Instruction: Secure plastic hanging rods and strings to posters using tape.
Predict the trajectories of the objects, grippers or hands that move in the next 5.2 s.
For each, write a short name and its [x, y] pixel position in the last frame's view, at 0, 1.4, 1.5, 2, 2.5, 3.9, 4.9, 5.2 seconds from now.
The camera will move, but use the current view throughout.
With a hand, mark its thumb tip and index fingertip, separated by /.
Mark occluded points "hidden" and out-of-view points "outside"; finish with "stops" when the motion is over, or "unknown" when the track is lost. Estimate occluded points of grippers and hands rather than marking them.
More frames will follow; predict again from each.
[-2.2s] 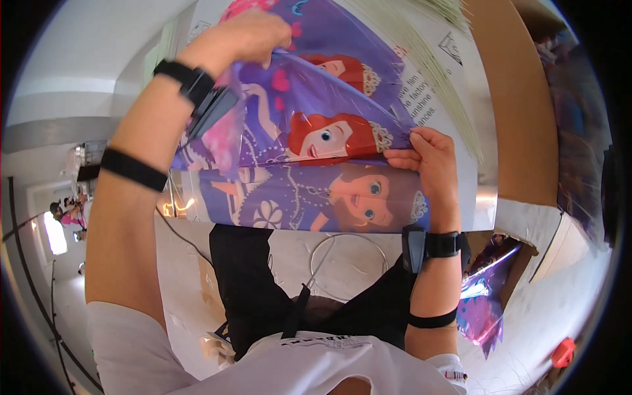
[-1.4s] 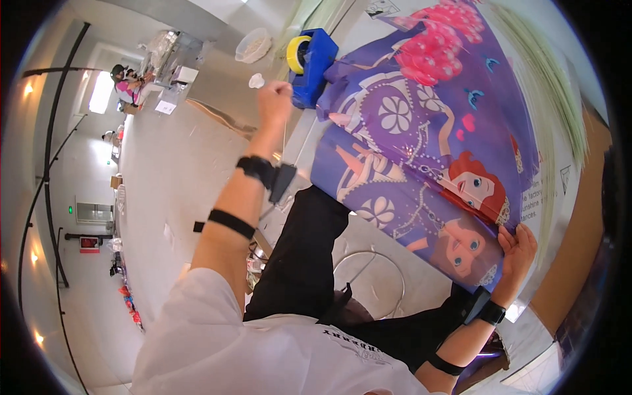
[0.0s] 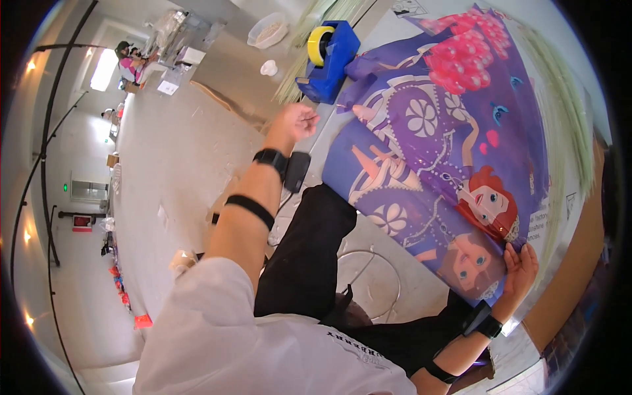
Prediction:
purple princess plastic poster: [449, 143] [495, 158] [496, 159] [495, 154] [499, 153] [505, 151] [483, 159] [475, 159]
left hand: [305, 103]/[306, 105] [528, 241]/[528, 241] [528, 242]/[527, 241] [524, 238]/[529, 235] [525, 239]/[526, 232] [526, 238]/[526, 234] [524, 193]/[524, 188] [518, 195]/[518, 192]
right hand: [526, 247]/[524, 241] [519, 244]/[519, 243] [518, 243]/[519, 244] [518, 245]/[520, 243] [523, 241]/[520, 241] [524, 242]/[520, 240] [519, 231]/[511, 246] [519, 230]/[508, 245]

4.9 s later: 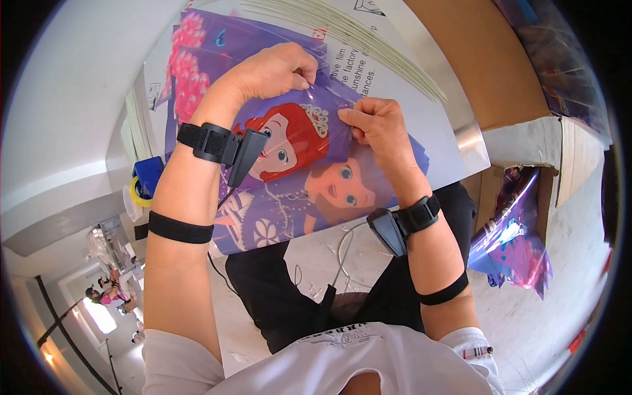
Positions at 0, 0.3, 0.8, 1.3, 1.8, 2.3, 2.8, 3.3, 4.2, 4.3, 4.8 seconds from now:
purple princess plastic poster: [252, 123] [250, 132] [244, 98] [240, 88] [230, 94] [228, 110] stops
thin pale plastic rod: hidden hidden hidden hidden hidden [282, 156] [299, 192] [305, 190] [312, 188] [316, 185] [310, 185]
left hand: [304, 85]/[300, 81] [303, 94]/[303, 90] [244, 45]/[247, 43] [250, 55]/[241, 34] [283, 108]/[270, 83] [257, 164]/[254, 146] [284, 194]/[280, 190] [309, 189]/[307, 187] [304, 192]/[301, 188] [311, 188]/[309, 186] [313, 188]/[312, 187]
right hand: [341, 108]/[353, 127] [344, 105]/[358, 124] [330, 131]/[336, 135] [407, 81]/[411, 78] [412, 80]/[415, 79] [420, 148]/[423, 146] [405, 165]/[404, 164] [402, 164]/[398, 162] [369, 178]/[361, 165] [375, 175]/[368, 164] [377, 172]/[374, 167]

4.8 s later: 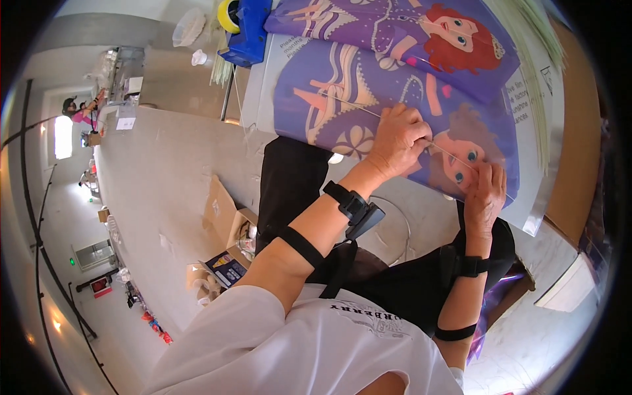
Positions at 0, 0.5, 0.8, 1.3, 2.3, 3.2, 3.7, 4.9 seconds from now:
thin pale plastic rod: [420, 137] [426, 140] [425, 140] [426, 140] [402, 124] stops
thin pale plastic rod: [238, 104] [238, 104] [238, 104] [238, 104] [243, 109] [214, 153] [210, 151] [197, 174]
strip of clear tape: hidden hidden hidden hidden hidden hidden [242, 44] [254, 194]
left hand: [425, 141]/[428, 140] [423, 140]/[425, 138] [421, 140]/[423, 137] [419, 137]/[421, 135] [252, 99]/[248, 101] [244, 168]/[242, 171] [239, 39]/[239, 45] [247, 245]/[246, 248]
right hand: [478, 174]/[481, 169] [476, 174]/[479, 167] [472, 174]/[475, 160] [471, 171]/[475, 156] [352, 145]/[349, 142] [244, 140]/[245, 148] [245, 140]/[246, 148] [247, 135]/[247, 140]

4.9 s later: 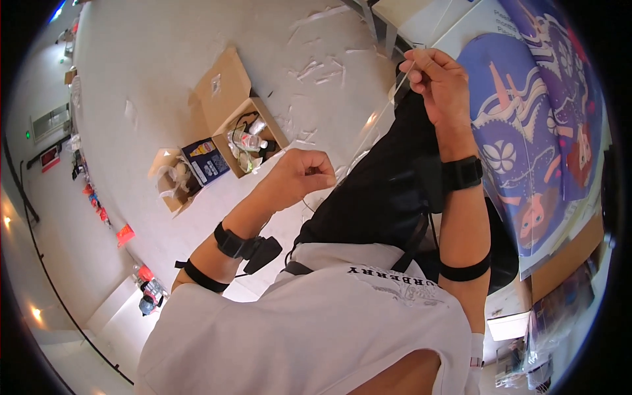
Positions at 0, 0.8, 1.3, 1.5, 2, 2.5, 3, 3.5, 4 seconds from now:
thin pale plastic rod: [403, 79] [400, 65] [432, 39] [433, 23] stops
strip of clear tape: [373, 120] [399, 121] [411, 96] [424, 98] [414, 82] [412, 70] [397, 70] [395, 56] [459, 148]
left hand: [332, 182]/[327, 184] [343, 194]/[334, 194] [331, 201]/[323, 203] [329, 204]/[322, 204] [317, 205]/[308, 206] [310, 199]/[303, 200] [300, 188]/[297, 188] [296, 188]/[293, 187] [296, 153]/[296, 151]
right hand: [416, 51]/[409, 56] [416, 49]/[412, 54] outside/[436, 3] [442, 1]/[444, 5] outside outside outside/[455, 2] outside [575, 171]/[576, 175]

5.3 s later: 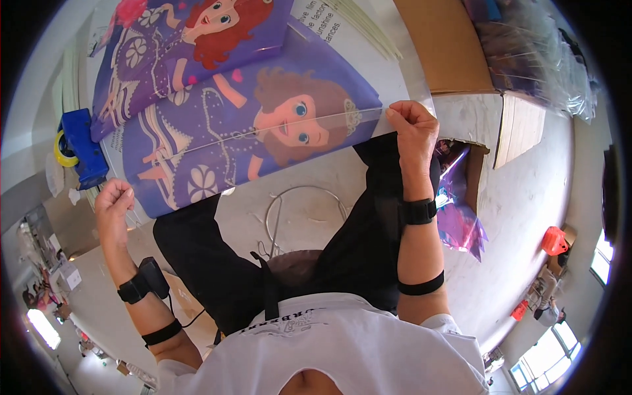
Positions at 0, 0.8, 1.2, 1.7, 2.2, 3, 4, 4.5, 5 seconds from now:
purple princess plastic poster: [237, 135] [237, 135] [237, 135] [237, 135] [237, 135] [237, 135] [247, 134] [253, 108] [253, 107]
thin pale plastic rod: [255, 131] [255, 131] [255, 131] [255, 131] [255, 131] [255, 131] [267, 131] [275, 122] hidden
strip of clear tape: [247, 135] [248, 135] [246, 134] [253, 131] [255, 131] [258, 131] [275, 130] [287, 122] hidden
left hand: [129, 192]/[128, 193] [135, 185]/[133, 184] [143, 174]/[143, 170] [158, 161]/[158, 160] [159, 161]/[160, 164] [173, 170]/[159, 153] [366, 107]/[382, 77] [365, 107]/[373, 94] [368, 110]/[369, 102]
right hand: [388, 111]/[391, 109] [383, 108]/[388, 110] [392, 106]/[398, 109] [393, 103]/[398, 106] [393, 102]/[398, 106] [387, 104]/[394, 106] [383, 108]/[382, 108] [378, 116]/[392, 116] [374, 123]/[378, 122]

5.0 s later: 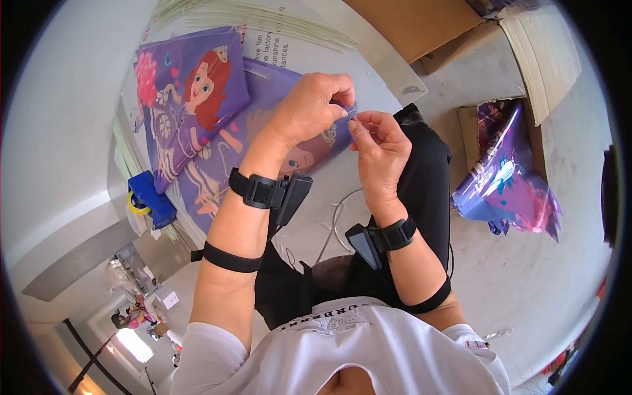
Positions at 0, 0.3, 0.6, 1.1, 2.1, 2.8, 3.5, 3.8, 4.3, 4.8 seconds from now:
purple princess plastic poster: [247, 148] [247, 147] [244, 147] [246, 152] [247, 153] [264, 155] [256, 161] [255, 168] [268, 164] [239, 141]
thin pale plastic rod: hidden hidden hidden [290, 147] [286, 146] [283, 151] [265, 160] [263, 162] [279, 154] [256, 132]
strip of clear tape: hidden hidden hidden [292, 147] [288, 145] [284, 150] [261, 162] [256, 168] hidden hidden
left hand: [344, 113]/[342, 104] [343, 113]/[353, 103] [342, 112]/[352, 103] [342, 112]/[347, 105] [339, 109]/[339, 104] [338, 108]/[337, 102] [319, 94]/[321, 82] [306, 177]/[285, 152] [256, 159]/[252, 152] [211, 80]/[207, 78]
right hand: [355, 123]/[359, 120] [354, 120]/[357, 114] [352, 119]/[354, 112] [350, 121]/[353, 118] [351, 115]/[352, 108] [343, 103]/[345, 112] [320, 153]/[333, 162] [305, 134]/[306, 147] [353, 105]/[339, 91] [307, 83]/[315, 84]

